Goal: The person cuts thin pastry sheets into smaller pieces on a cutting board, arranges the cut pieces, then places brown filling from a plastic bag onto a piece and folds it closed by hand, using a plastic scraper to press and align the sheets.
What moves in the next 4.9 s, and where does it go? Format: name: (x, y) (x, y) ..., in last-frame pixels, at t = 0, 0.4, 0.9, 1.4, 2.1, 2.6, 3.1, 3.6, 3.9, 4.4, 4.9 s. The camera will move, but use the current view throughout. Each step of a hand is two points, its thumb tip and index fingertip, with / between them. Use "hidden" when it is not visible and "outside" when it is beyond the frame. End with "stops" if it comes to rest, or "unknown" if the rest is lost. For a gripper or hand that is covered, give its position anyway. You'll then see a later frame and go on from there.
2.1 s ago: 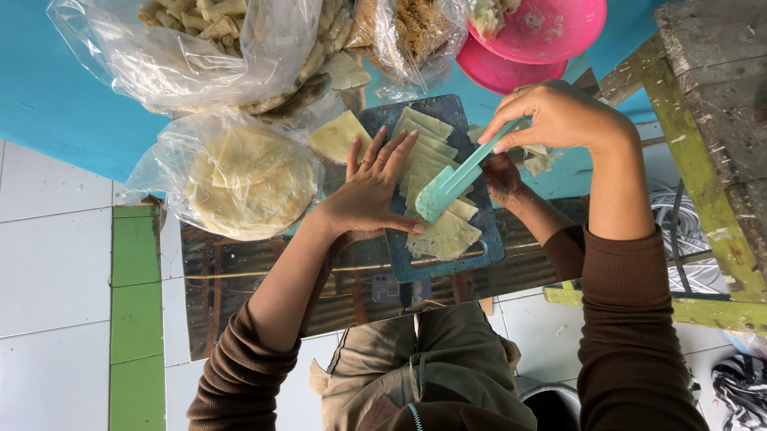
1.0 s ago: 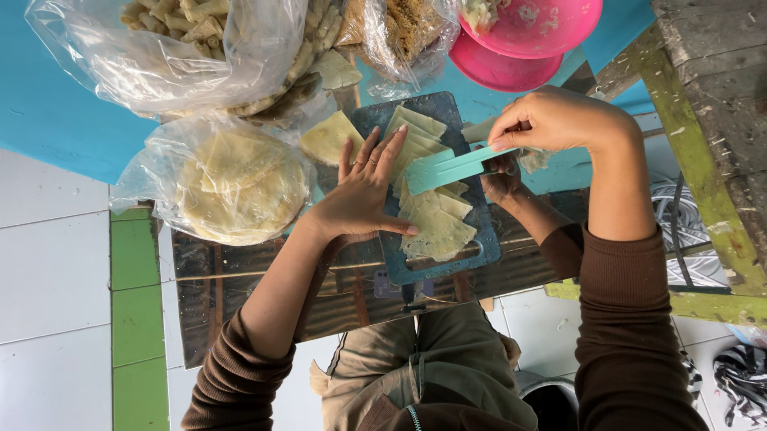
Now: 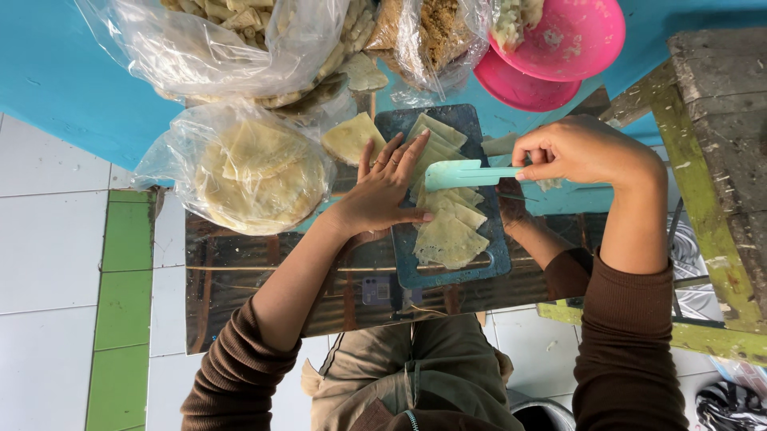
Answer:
mint green plastic spatula: (489, 175) (504, 158) (495, 163) (490, 145) (506, 125) (492, 127) (488, 135) (479, 146) (493, 115) (492, 115) (489, 102)
left hand: (434, 224)/(425, 134) (435, 223)/(424, 135) (424, 188)/(418, 129) (422, 199)/(415, 126) (422, 198)/(415, 124) (421, 201)/(411, 120) (425, 201)/(416, 120) (410, 179)/(408, 117) (412, 183)/(408, 115) (412, 183)/(407, 114) (412, 184)/(400, 111)
right hand: (519, 178)/(522, 171) (540, 162)/(530, 152) (527, 161)/(518, 158) (525, 139)/(523, 134) (544, 125)/(541, 114) (520, 117)/(521, 108) (517, 128)/(520, 118) (507, 133)/(508, 126) (523, 112)/(529, 104) (519, 108)/(526, 103) (518, 102)/(522, 97)

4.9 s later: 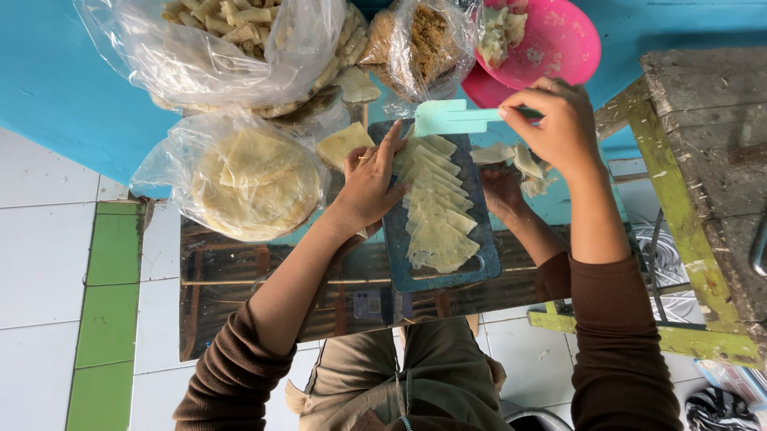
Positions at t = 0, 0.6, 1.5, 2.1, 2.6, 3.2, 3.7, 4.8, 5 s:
mint green plastic spatula: (477, 116) (474, 132) (554, 62) (537, 67) (532, 73) (470, 143) (492, 127) (474, 127) (488, 115)
left hand: (406, 192)/(395, 124) (405, 193)/(391, 119) (405, 188)/(407, 125) (407, 189)/(405, 125) (407, 190)/(405, 125) (403, 173)/(394, 145) (406, 173)/(398, 148) (411, 175)/(403, 150) (413, 175)/(404, 151)
right hand: (503, 116)/(506, 111) (494, 120)/(499, 118) (578, 76)/(581, 66) (564, 74)/(562, 70) (559, 79)/(560, 73) (499, 145)/(483, 129) (524, 125)/(511, 112) (493, 124)/(491, 123) (511, 114)/(511, 112)

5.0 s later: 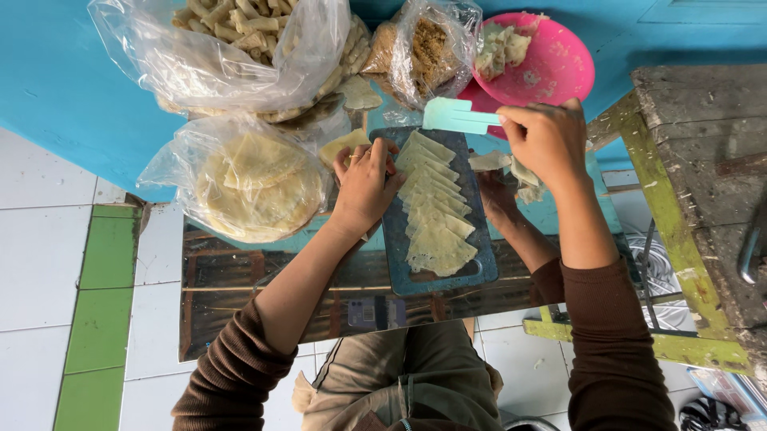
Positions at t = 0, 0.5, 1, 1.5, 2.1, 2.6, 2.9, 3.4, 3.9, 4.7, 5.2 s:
mint green plastic spatula: (479, 119) (536, 79) (533, 86) (528, 88) (470, 140) (494, 123) (472, 145) (473, 143) (490, 138) (497, 160) (564, 96)
left hand: (403, 178)/(394, 153) (404, 179)/(395, 155) (405, 179)/(398, 152) (403, 180)/(397, 153) (406, 179)/(399, 153) (409, 180)/(402, 155) (409, 180)/(402, 155) (411, 180)/(403, 157) (410, 182)/(404, 158) (407, 181)/(401, 155) (414, 182)/(416, 172)
right hand: (502, 117)/(502, 116) (564, 95)/(557, 92) (557, 96)/(554, 89) (548, 94)/(547, 86) (498, 139)/(489, 126) (521, 125)/(515, 112) (492, 143)/(486, 134) (491, 137)/(488, 128) (511, 134)/(510, 131) (522, 153)/(520, 144) (596, 101)/(595, 89)

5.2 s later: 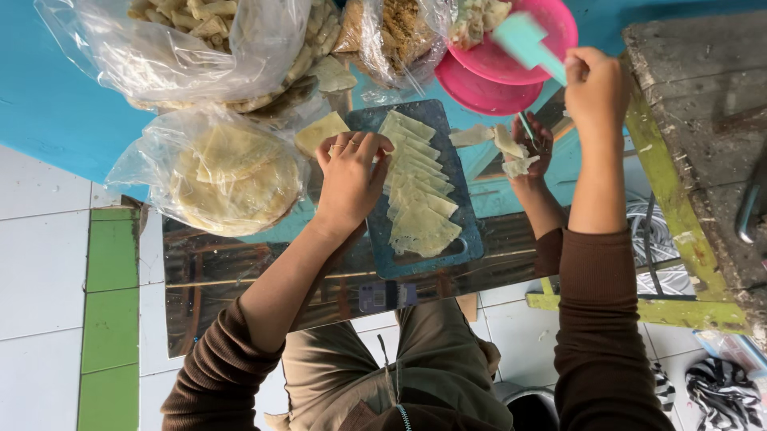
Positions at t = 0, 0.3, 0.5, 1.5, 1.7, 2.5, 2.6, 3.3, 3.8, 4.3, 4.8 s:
mint green plastic spatula: (545, 57) (530, 61) (538, 62) stops
small clear plastic spoon: hidden hidden hidden (411, 57) (409, 55) (428, 35) (423, 37) (425, 37) (458, 83) (456, 224) (453, 235)
left hand: (387, 160)/(387, 149) (393, 159)/(390, 156) (386, 152)/(385, 147) (389, 148)/(380, 122) (387, 148)/(377, 124) (391, 153)/(384, 135) (392, 154)/(385, 136) (390, 156)/(384, 140) (397, 209)/(386, 197) (397, 264)/(399, 230) (402, 250)/(400, 241)
right hand: (577, 59)/(576, 46) (524, 58)/(526, 44) (468, 68)/(471, 57) (408, 70)/(404, 60) (412, 66)/(407, 56) (440, 43)/(441, 30) (434, 49)/(434, 36) (435, 46)/(431, 37) (497, 109)/(492, 102) (500, 236)/(491, 226) (493, 243)/(490, 233)

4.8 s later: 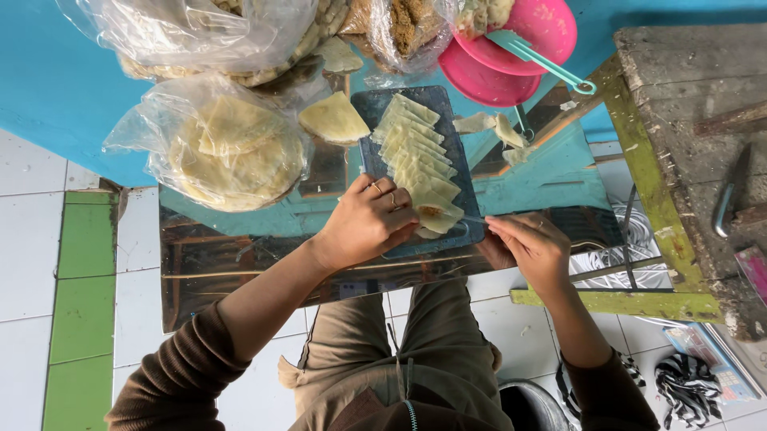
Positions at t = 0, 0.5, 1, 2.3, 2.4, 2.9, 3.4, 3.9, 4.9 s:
small clear plastic spoon: (458, 217) (465, 196) (422, 45) (415, 63) stops
thin triangular pastry piece: (435, 214) (434, 217) (431, 211) (427, 218) (426, 217) (426, 226) (421, 215) (425, 211) (422, 204)
left hand: (411, 229)/(410, 220) (405, 231)/(401, 220) (405, 220)/(402, 215) (412, 227)/(417, 203) (412, 232)/(415, 204) (404, 230)/(407, 220) (413, 218)/(409, 211) (415, 216)/(408, 212) (409, 200)/(403, 195)
right hand: (495, 226)/(493, 215) (507, 207)/(508, 203) (439, 66)/(448, 38) (449, 217)/(462, 206) (449, 217)/(463, 204) (431, 239)/(441, 207) (431, 212)/(431, 195) (435, 214)/(438, 205) (432, 203)/(436, 195)

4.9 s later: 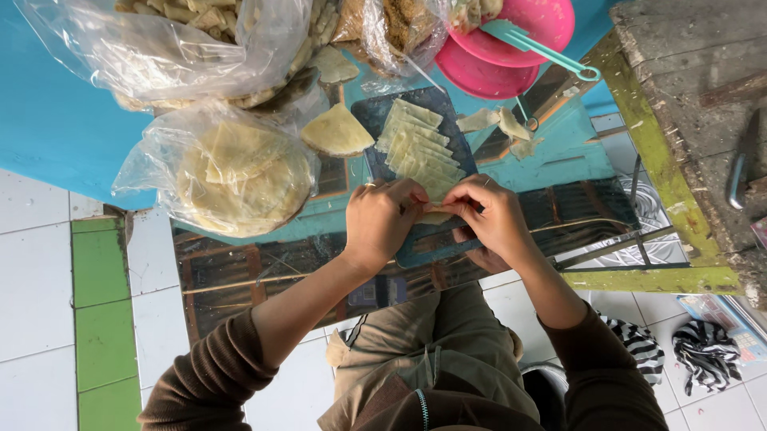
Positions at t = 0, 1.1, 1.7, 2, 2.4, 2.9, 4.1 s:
small clear plastic spoon: (416, 67) (416, 67) (416, 67) (416, 67) (416, 67) (422, 39) (409, 63)
thin triangular pastry piece: (436, 207) (443, 197) (437, 49) hidden hidden hidden hidden
left hand: (426, 207)/(419, 203) (422, 208)/(405, 183) (426, 207)/(403, 190) (418, 209)/(402, 194) (421, 202)/(405, 196) (419, 210)/(406, 194) (422, 206)/(413, 194)
right hand: (448, 207)/(451, 198) (464, 214)/(449, 193) (463, 74)/(471, 66) outside (408, 68)/(424, 48) (431, 38)/(434, 32) (366, 5)/outside

